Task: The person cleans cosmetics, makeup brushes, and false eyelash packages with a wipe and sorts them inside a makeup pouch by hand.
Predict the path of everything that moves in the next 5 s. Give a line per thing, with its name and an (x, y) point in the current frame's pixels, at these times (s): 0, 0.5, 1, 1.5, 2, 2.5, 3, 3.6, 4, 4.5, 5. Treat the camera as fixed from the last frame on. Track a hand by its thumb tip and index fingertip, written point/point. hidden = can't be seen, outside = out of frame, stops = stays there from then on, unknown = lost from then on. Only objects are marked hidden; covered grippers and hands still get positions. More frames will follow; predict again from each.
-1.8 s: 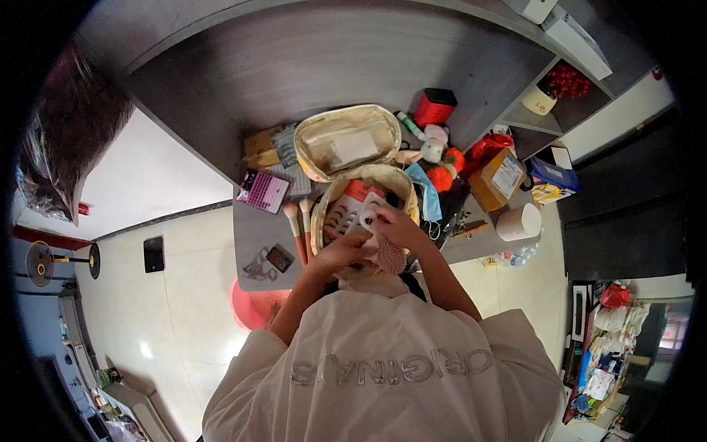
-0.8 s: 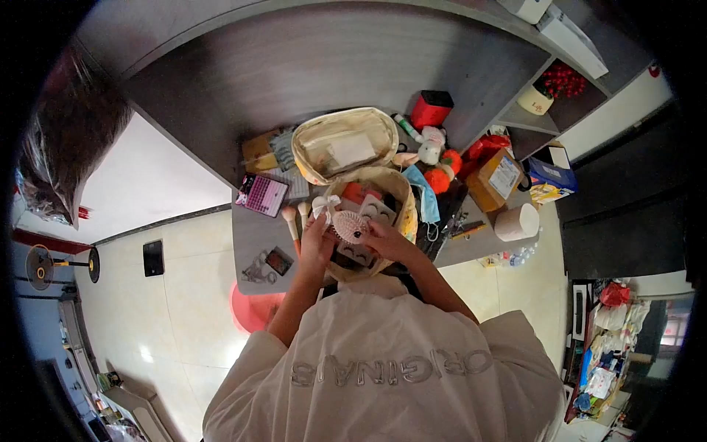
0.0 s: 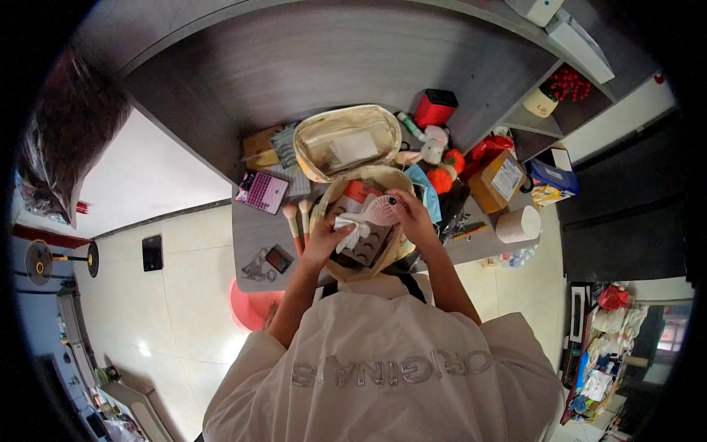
pink ribbed shell-shaped case: (382, 210) (375, 224) (388, 218) (380, 224) (406, 201) (373, 200) (343, 205) stops
white wipe: (351, 230) (356, 239) (357, 234) (360, 242) (352, 229) (356, 238) (349, 233) (355, 225) (362, 214) (359, 218) (368, 216)
left hand: (353, 228)/(356, 225) (363, 239)/(364, 237) (360, 234)/(363, 230) (368, 239)/(369, 236) (356, 231)/(357, 227) (357, 239)/(361, 231) (350, 233)/(352, 227) (347, 228)/(347, 215) (312, 224)/(308, 212) (297, 234)/(282, 217) (295, 230)/(287, 224)
right hand: (396, 207)/(391, 195) (383, 215)/(377, 207) (400, 211)/(396, 200) (385, 221)/(377, 209) (416, 196)/(415, 186) (375, 195)/(382, 182) (359, 209)/(363, 192) (358, 232)/(359, 216) (376, 218)/(383, 210) (371, 222)/(377, 214) (380, 224)/(385, 212)

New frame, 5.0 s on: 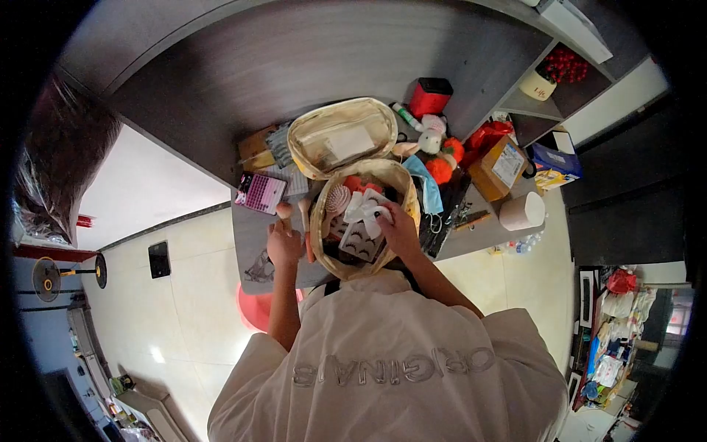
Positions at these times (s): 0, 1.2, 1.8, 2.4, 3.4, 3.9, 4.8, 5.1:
white wipe: (366, 212) (353, 208) (350, 224) (350, 218) (354, 224) (347, 216) (318, 210) (316, 207)
makeup brush with pink bristles: (287, 225) (325, 223) (334, 227) (323, 233) (335, 230) (329, 223) (321, 235) (317, 235)
left hand: (295, 230)/(286, 224) (320, 204)/(322, 203) (325, 208)/(331, 202) (316, 208)/(322, 206) (347, 212)/(343, 209) (336, 211)/(342, 202) (316, 211)/(325, 198) (315, 206)/(322, 195)
right hand: (378, 219)/(383, 206) (354, 226)/(359, 215) (354, 226)/(356, 215) (354, 235)/(352, 222) (360, 231)/(361, 222) (356, 236)/(351, 220) (359, 230)/(351, 245) (357, 234)/(351, 242)

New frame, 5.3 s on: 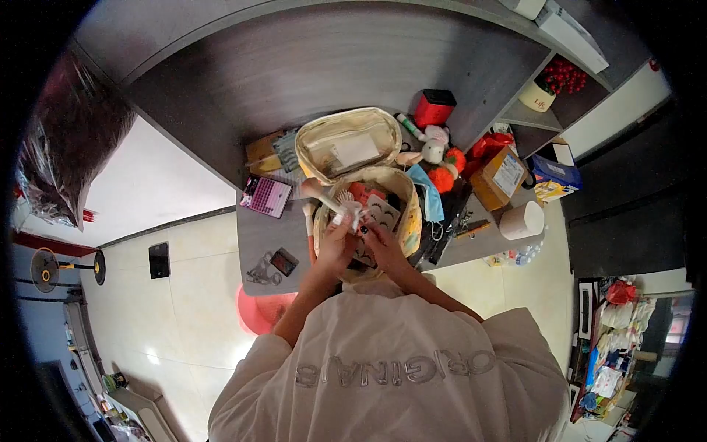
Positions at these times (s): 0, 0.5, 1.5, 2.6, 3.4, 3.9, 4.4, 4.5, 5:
white wipe: (348, 213) (334, 210) (350, 214) (363, 239) (380, 218) (374, 225) (390, 220) (390, 220) (386, 224)
makeup brush with pink bristles: (339, 209) (336, 215) (352, 215) (332, 224) (344, 207) (350, 199) (364, 220) (368, 222) (375, 256)
left hand: (345, 214)/(354, 205) (329, 210)/(336, 201) (354, 217)/(357, 211) (311, 209)/(319, 204) (353, 210)/(362, 207) (359, 211)/(364, 213) (364, 231)/(359, 224) stops
right hand: (366, 233)/(360, 233) (366, 235)/(365, 232) (363, 234)/(367, 203) (369, 248)/(369, 232) (386, 228)/(380, 226) (380, 232)/(379, 231) (395, 225)/(396, 225) (395, 225)/(396, 225) (391, 229)/(391, 230)

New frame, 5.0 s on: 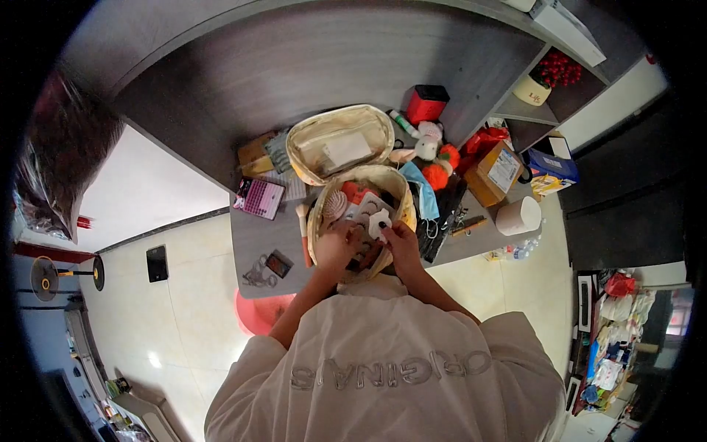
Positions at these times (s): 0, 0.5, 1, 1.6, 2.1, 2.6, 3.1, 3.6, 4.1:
white wipe: (379, 224) (369, 225) (369, 225) (361, 206) (370, 200) (373, 203) (397, 187) (384, 192) (373, 203)
makeup brush with cream bristles: (304, 234) (304, 234) (302, 232) (328, 202) (358, 209) (370, 201) (383, 209) (373, 211) (373, 201)
left hand: (355, 232)/(352, 226) (305, 232)/(291, 224) (303, 238)/(293, 240) (329, 218)/(327, 211) (358, 229)/(355, 212) (360, 234)/(358, 216) (371, 241)/(376, 235) (359, 233)/(370, 228) (363, 234)/(365, 221)
right hand: (385, 229)/(384, 230) (376, 229)/(377, 231) (376, 230)/(376, 229) (370, 210)/(368, 207) (374, 202)/(368, 203) (374, 206)/(371, 200) (399, 188)/(395, 191) (387, 193)/(384, 197) (371, 207)/(367, 203)

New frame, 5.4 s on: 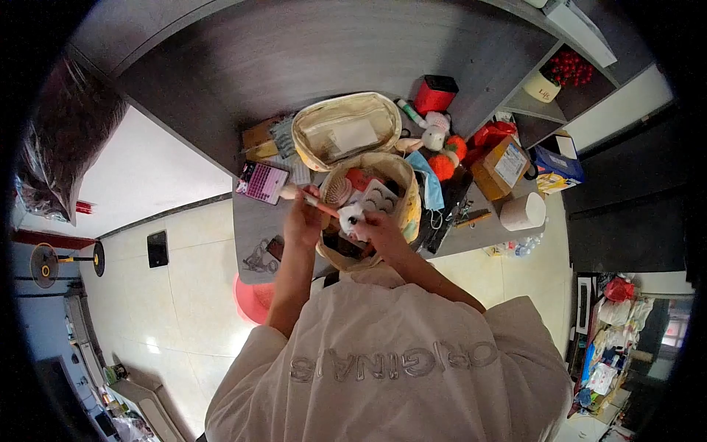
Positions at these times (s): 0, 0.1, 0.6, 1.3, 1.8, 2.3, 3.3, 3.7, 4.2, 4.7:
white wipe: (350, 218) (361, 206) (368, 213) (375, 217) (380, 212) (373, 217) (340, 218) (332, 221) (341, 215) (332, 190)
makeup brush with cream bristles: (317, 203) (324, 202) (325, 202) (329, 213) hidden hidden hidden hidden hidden hidden
small black makeup compact: (276, 249) (276, 249) (276, 249) (276, 249) (276, 249) (276, 249) (276, 249) (276, 252) (284, 222) (321, 202)
left hand: (296, 191)/(310, 190) (300, 193)/(316, 192) (304, 192)/(319, 192) (327, 195)/(326, 199) (362, 216)/(353, 200) (361, 222)/(357, 202) (292, 257)/(267, 237) (289, 260)/(270, 232) (298, 225)/(280, 205) (302, 199)/(328, 185)
right hand: (356, 223)/(350, 221) (363, 216)/(356, 216) (369, 218)/(364, 220) (379, 223)/(379, 216) (382, 217)/(387, 208) (380, 223)/(384, 213) (349, 221)/(350, 210) (340, 221)/(339, 210) (347, 215)/(350, 203) (344, 199)/(341, 182)

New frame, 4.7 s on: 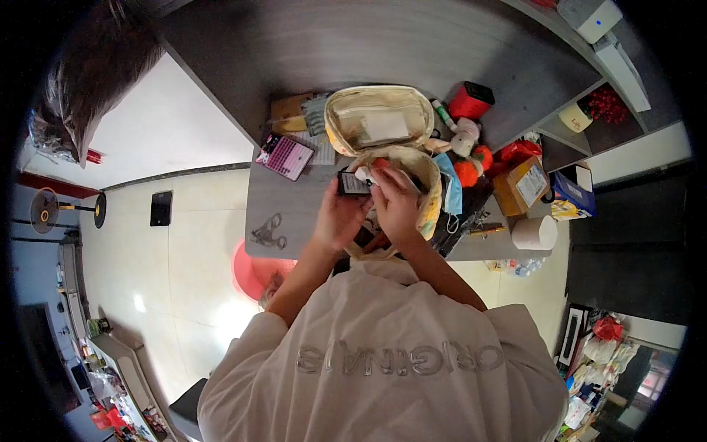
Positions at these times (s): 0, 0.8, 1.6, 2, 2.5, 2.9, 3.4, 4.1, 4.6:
white wipe: (365, 176) (381, 190) (368, 207) (369, 182) (375, 189) (380, 192) (374, 186) (371, 189) (386, 201)
small black makeup compact: (355, 185) (368, 195) (328, 180) (350, 186) (361, 190) (368, 207) (371, 204) (367, 205) (374, 199)
left hand: (332, 179)/(361, 169) (344, 182)/(374, 177) (307, 172)/(341, 158) (327, 178)/(357, 164) (345, 183)/(366, 169) (364, 188)/(370, 188) (361, 189)/(373, 177) (353, 186)/(373, 178) (365, 195)/(372, 193)
right hand: (375, 186)/(375, 169) (384, 199)/(378, 187) (378, 212)/(373, 199) (375, 187)/(380, 173) (381, 191)/(384, 182) (384, 192)/(387, 183) (386, 192)/(383, 178) (381, 189)/(381, 181) (389, 205)/(392, 194)

